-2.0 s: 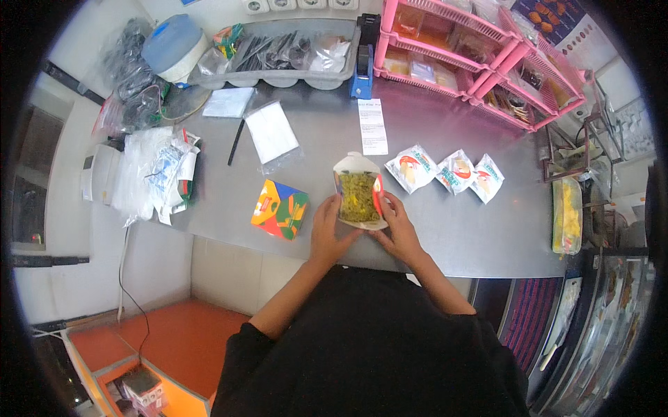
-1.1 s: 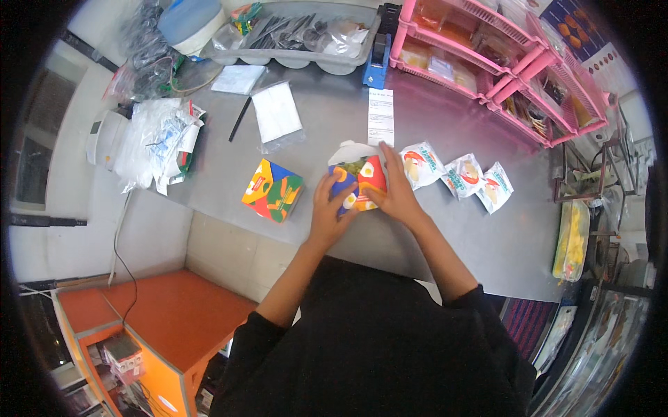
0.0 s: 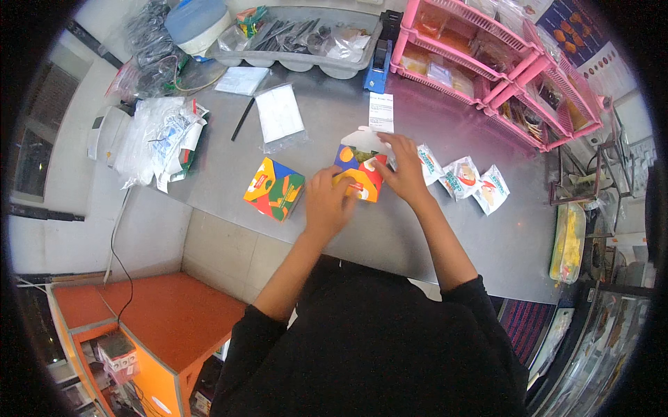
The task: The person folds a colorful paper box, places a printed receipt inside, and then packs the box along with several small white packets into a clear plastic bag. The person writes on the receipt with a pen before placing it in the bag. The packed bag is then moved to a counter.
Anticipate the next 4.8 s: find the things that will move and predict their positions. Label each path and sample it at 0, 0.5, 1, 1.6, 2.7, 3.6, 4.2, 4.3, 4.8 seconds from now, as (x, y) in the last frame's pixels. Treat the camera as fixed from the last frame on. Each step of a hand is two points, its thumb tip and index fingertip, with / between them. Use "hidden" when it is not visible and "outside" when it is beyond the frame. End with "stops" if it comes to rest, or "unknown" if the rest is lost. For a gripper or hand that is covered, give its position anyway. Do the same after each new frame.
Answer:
colorful paper food box: (359, 171) (352, 194) (353, 199) (356, 205) (353, 204) stops
long white strip of printed labels: (381, 114) (381, 114) (381, 114) (381, 114) (381, 114) (381, 114) (381, 120) (383, 121) (354, 130)
left hand: (347, 193)/(353, 177) (349, 211)/(343, 191) (341, 191)/(337, 190) (346, 197)/(339, 190) (346, 206)/(340, 197) (340, 204)/(335, 193) (340, 187)/(331, 164) (339, 166)/(327, 145) (358, 133)/(355, 131)
right hand: (378, 158)/(379, 135) (373, 220)/(366, 197) (353, 195)/(353, 184) (352, 194)/(356, 184) (357, 190)/(354, 179) (350, 189)/(350, 179) (374, 140)/(390, 124) (377, 139)/(393, 121) (367, 146)/(371, 123)

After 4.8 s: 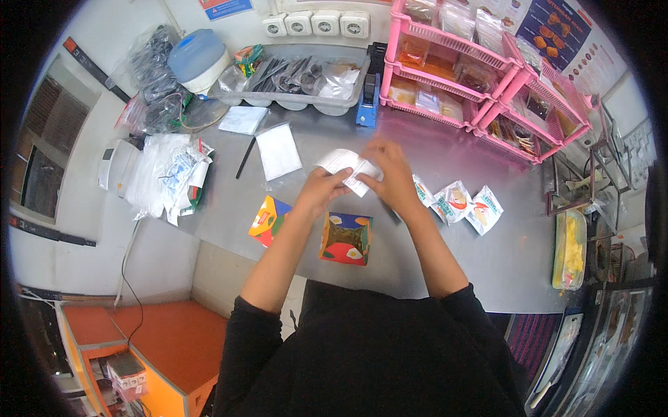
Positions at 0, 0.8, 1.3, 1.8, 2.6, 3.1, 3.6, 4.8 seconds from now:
long white strip of printed labels: (347, 167) (345, 154) stops
small white printed label: hidden (424, 156) (367, 189) (360, 196) (373, 218) (357, 239) stops
left hand: (350, 169)/(348, 166) (360, 163)/(347, 167) (350, 191)/(354, 182) (345, 241)/(343, 214) (353, 252)/(350, 227) (349, 252)/(344, 233) (348, 251)/(336, 227) (349, 256)/(341, 236)
right hand: (359, 180)/(361, 159) (426, 160)/(428, 157) (377, 183)/(375, 172) (358, 245)/(364, 200) (372, 234)/(376, 208) (361, 234)/(358, 207) (354, 234)/(353, 199) (356, 259)/(350, 246)

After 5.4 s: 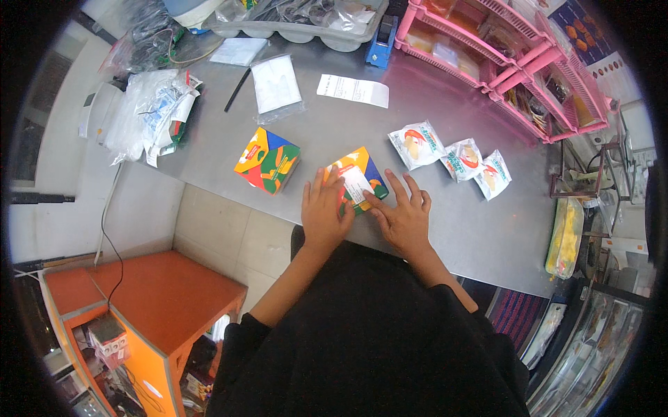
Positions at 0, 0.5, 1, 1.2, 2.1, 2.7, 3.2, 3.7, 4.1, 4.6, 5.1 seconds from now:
colorful paper food box: (356, 181) (355, 181) (367, 158) stops
colorful paper food box: (266, 160) (266, 160) (266, 160) (266, 160) (266, 160) (277, 164) stops
long white strip of printed labels: (353, 91) (353, 91) (378, 91) (382, 114) (328, 90) (340, 96) stops
small white printed label: (356, 183) (356, 185) (367, 154) stops
small white printed label: hidden hidden hidden hidden hidden (290, 115) (269, 160) (267, 156) (271, 157) stops
left hand: (346, 202)/(340, 180) (347, 203)/(340, 178) (357, 139)/(342, 119) (376, 131)/(372, 131) (273, 95)/(306, 101) (280, 149)/(281, 124) (286, 150)/(294, 134) (266, 194)/(270, 177) (264, 190)/(271, 176) (264, 187)/(273, 164) (264, 186)/(276, 164)
right hand: (373, 209)/(366, 194) (371, 159)/(368, 141) (371, 104)/(375, 98) (398, 122)/(407, 109) (312, 123)/(306, 102) (313, 125)/(319, 122) (281, 166)/(290, 153) (276, 168)/(281, 148) (279, 167)/(284, 149) (283, 185)/(286, 165) (275, 195)/(278, 178)

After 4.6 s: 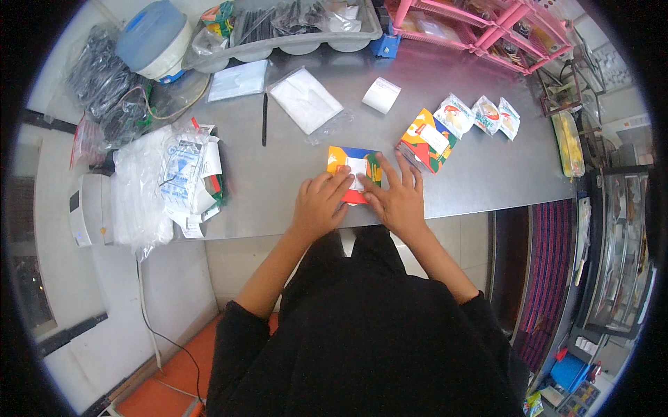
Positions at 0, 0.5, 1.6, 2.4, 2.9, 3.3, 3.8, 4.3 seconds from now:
colorful paper food box: (427, 141) (427, 141) (453, 96) stops
colorful paper food box: (354, 174) (352, 174) (426, 120) stops
long white strip of printed labels: (381, 95) (381, 95) (346, 87) (343, 103) (340, 113) (383, 126) stops
small white printed label: (356, 172) (354, 172) (434, 116) hidden hidden (433, 115) stops
pack of white napkins: (305, 101) (305, 101) (305, 101) (305, 101) (305, 101) (305, 101) (301, 98) (301, 86)
left hand: (344, 205)/(349, 179) (341, 204)/(349, 178) (334, 99)/(329, 84) (393, 161)/(390, 146) (333, 127)/(331, 110) (374, 155)/(360, 133) (319, 167)/(309, 149) (149, 205)/(142, 205)
right hand: (367, 194)/(362, 175) (362, 207)/(359, 190) (432, 124)/(438, 105) (479, 281)/(485, 279) (488, 223)/(495, 214) (459, 222)/(461, 209) (331, 118)/(323, 109) (239, 113)/(238, 105)

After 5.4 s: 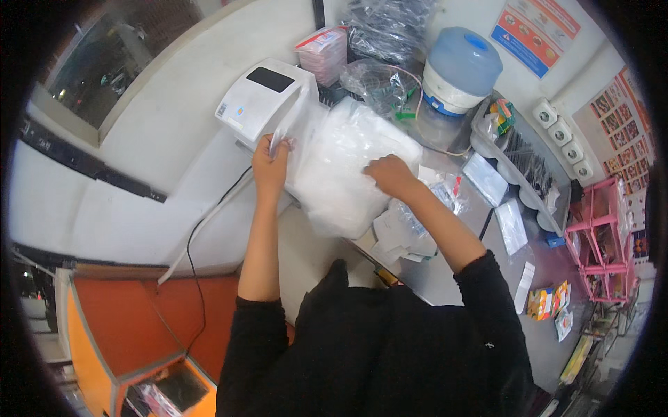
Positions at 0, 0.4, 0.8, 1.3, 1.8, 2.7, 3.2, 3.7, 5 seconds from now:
clear plastic bag: hidden (365, 143) (374, 160) (378, 164) (396, 108) (488, 298) (502, 309) (506, 311) (473, 281)
left hand: (284, 142)/(284, 139) (288, 135)/(288, 130) (357, 200)/(364, 185) (359, 193)/(349, 159) (356, 171)/(338, 124) (440, 304)/(438, 298) (448, 293)/(457, 282) (462, 293)/(465, 280) (445, 278)/(449, 257)
right hand: (375, 169)/(375, 167) (408, 111)/(407, 107) (402, 139)/(391, 130) (361, 171)/(364, 170) (437, 92)/(425, 103) (460, 312)/(462, 309) (501, 301)/(504, 299) (486, 320)/(488, 316) (469, 284)/(469, 271)

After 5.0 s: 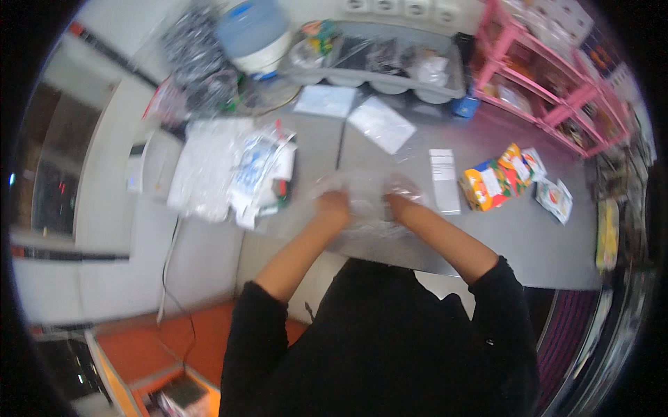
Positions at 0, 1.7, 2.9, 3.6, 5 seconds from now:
black pen: (340, 144) hidden (334, 144) (477, 240) (463, 240)
printed paper receipt: hidden hidden (389, 319) (429, 238) (430, 231)
left hand: (348, 215)/(345, 192) (538, 297)/(532, 265) (387, 317)/(374, 294) (421, 251)/(417, 224) (423, 255)/(418, 218)

